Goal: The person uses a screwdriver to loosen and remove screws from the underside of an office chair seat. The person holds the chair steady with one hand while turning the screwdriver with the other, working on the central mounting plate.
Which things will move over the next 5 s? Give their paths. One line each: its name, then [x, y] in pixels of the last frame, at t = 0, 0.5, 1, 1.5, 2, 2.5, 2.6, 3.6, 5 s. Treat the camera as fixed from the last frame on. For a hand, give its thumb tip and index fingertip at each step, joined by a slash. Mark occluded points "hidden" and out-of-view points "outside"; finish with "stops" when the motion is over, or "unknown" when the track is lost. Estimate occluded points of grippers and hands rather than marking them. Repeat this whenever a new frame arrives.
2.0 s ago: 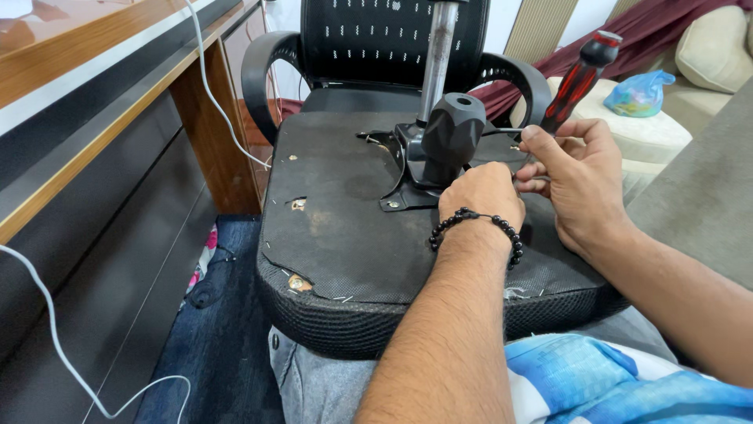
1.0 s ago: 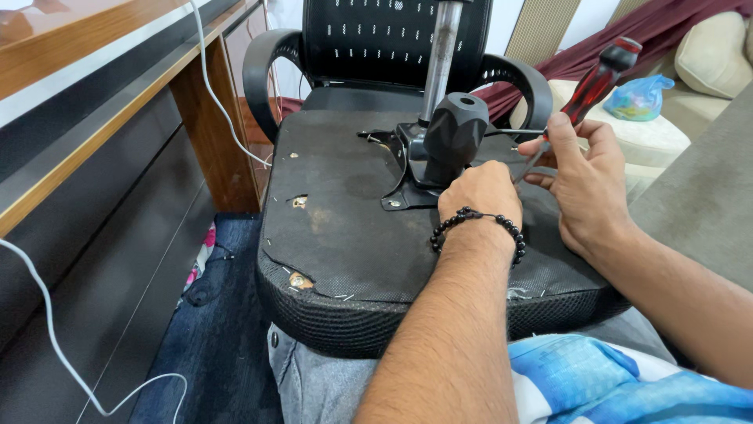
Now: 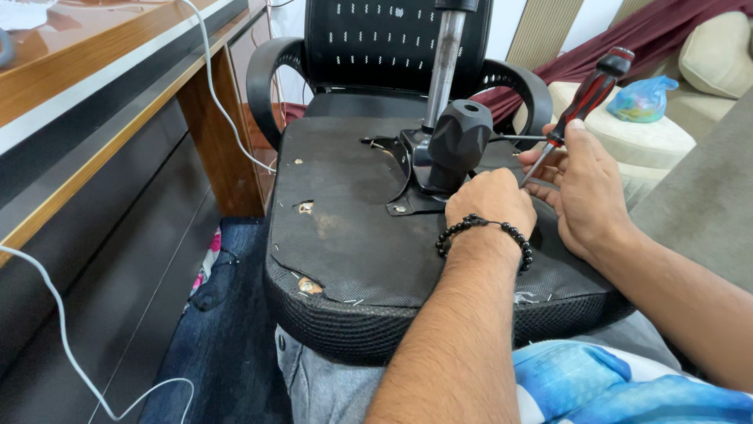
red and black screwdriver: [578, 112] [577, 108] [576, 108] [576, 107] [559, 101] [560, 101] [559, 102] [566, 104] [579, 104]
right hand: [578, 124]/[548, 131] [577, 122]/[547, 129] [575, 123]/[544, 130] [553, 131]/[548, 117] [549, 131]/[544, 124] [554, 127]/[538, 122] [558, 130]/[550, 116] [541, 131]/[549, 123] [572, 127]/[547, 122]

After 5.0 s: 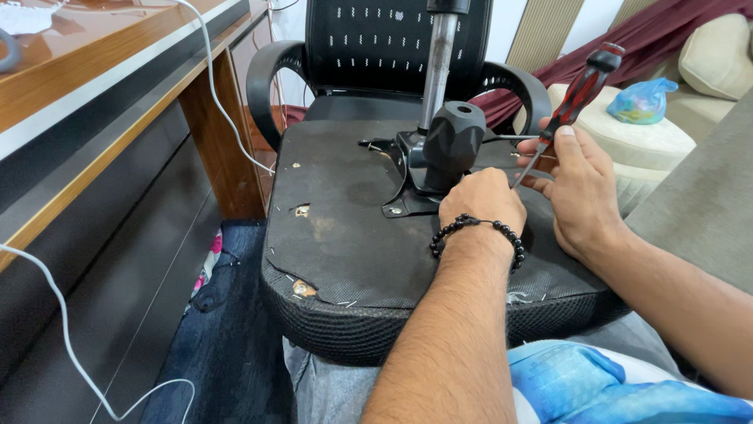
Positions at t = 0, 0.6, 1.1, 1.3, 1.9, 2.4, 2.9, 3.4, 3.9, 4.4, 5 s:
red and black screwdriver: [572, 107] [570, 105] [575, 109] [574, 108] [563, 107] [533, 102] [531, 102] [529, 101] [547, 103] [573, 108] [571, 106]
right hand: [565, 129]/[541, 125] [550, 128]/[547, 131] [546, 136]/[534, 130] [554, 139]/[535, 128] [526, 149]/[531, 131] [518, 156]/[506, 148] [518, 158]/[507, 150] [519, 155]/[502, 154] [515, 155]/[510, 161] [524, 161]/[512, 161] [525, 159]/[512, 160]

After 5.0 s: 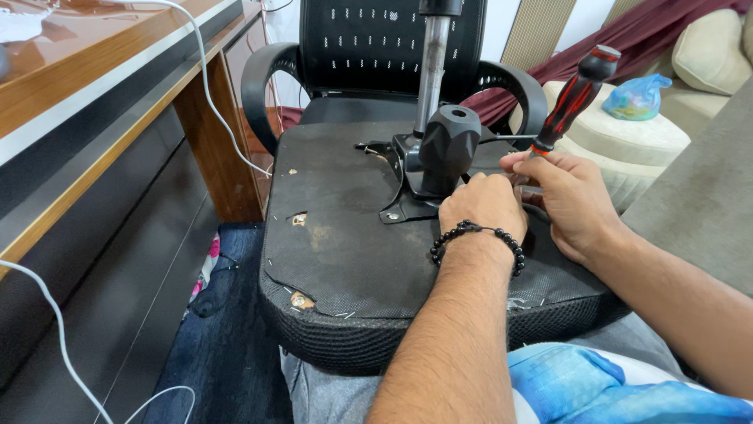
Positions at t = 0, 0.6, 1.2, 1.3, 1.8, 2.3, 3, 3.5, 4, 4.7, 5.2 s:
red and black screwdriver: [567, 108] [568, 107] [569, 106] [567, 108] [554, 103] [556, 104] [551, 103] [548, 100] [542, 99] [557, 102] [529, 98]
right hand: [521, 162]/[508, 163] [521, 160]/[508, 163] [519, 159]/[506, 163] [518, 161]/[506, 164] [510, 159]/[501, 167] [513, 160]/[505, 169] [518, 168]/[505, 164] [513, 169]/[502, 163] [512, 166]/[502, 164] [509, 165]/[522, 169] [507, 161]/[489, 166]

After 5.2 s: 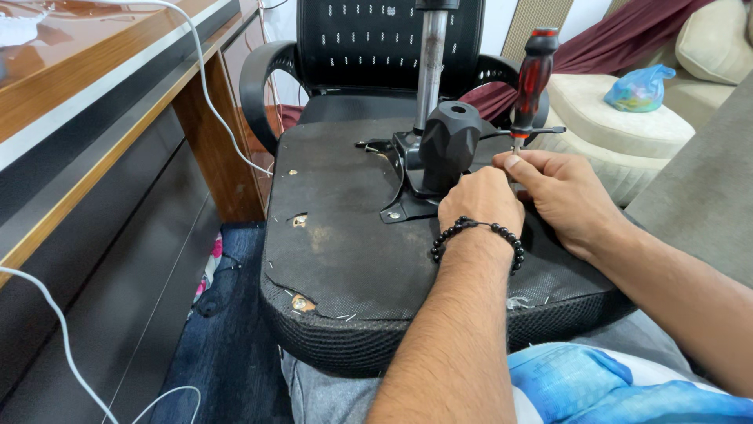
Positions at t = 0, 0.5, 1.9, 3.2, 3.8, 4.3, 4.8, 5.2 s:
red and black screwdriver: [529, 94] [544, 96] [543, 99] [578, 109] [564, 100] [554, 100] [545, 98] [558, 99]
left hand: [512, 200]/[500, 192] [506, 191]/[503, 188] [507, 191]/[501, 189] [527, 188]/[515, 183] [518, 189]/[509, 185] [514, 189]/[502, 186] stops
right hand: [508, 158]/[490, 163] [516, 158]/[508, 156] [518, 149]/[517, 140] [538, 128]/[555, 128] [553, 125]/[538, 119] [548, 126]/[533, 125] [545, 128]/[538, 123] [543, 128]/[533, 128]

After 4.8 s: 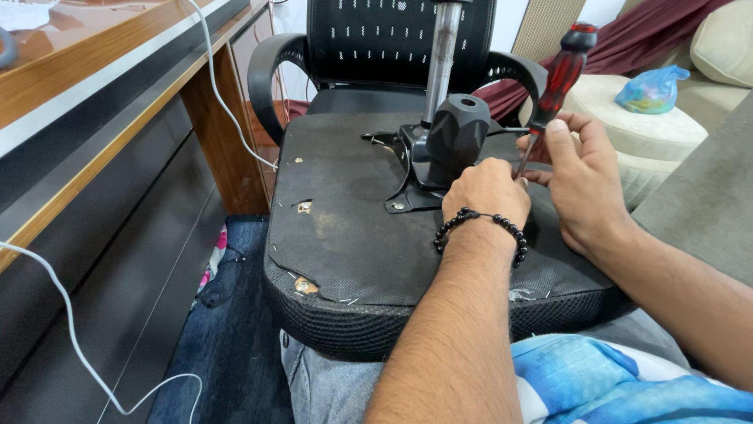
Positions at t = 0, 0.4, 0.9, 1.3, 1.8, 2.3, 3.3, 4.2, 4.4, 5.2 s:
red and black screwdriver: [555, 92] [569, 93] [580, 96] [569, 93] [563, 91] [564, 92] [566, 90] stops

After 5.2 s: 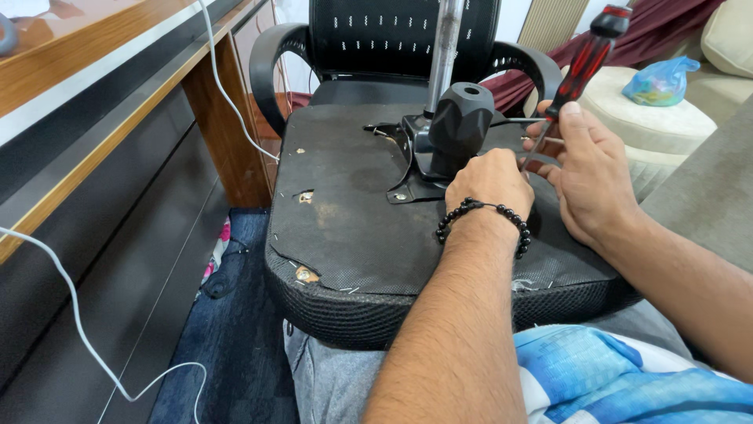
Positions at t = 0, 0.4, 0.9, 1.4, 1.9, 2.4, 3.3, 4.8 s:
red and black screwdriver: [578, 78] [575, 77] [572, 76] [561, 74] [569, 75] [573, 75] [586, 81] [555, 72]
right hand: [570, 105]/[544, 108] [562, 111]/[553, 109] [564, 109]/[552, 115] [550, 114]/[540, 116] [559, 111]/[546, 113] [565, 107]/[552, 101] [556, 113]/[565, 106] [524, 134]/[532, 135]

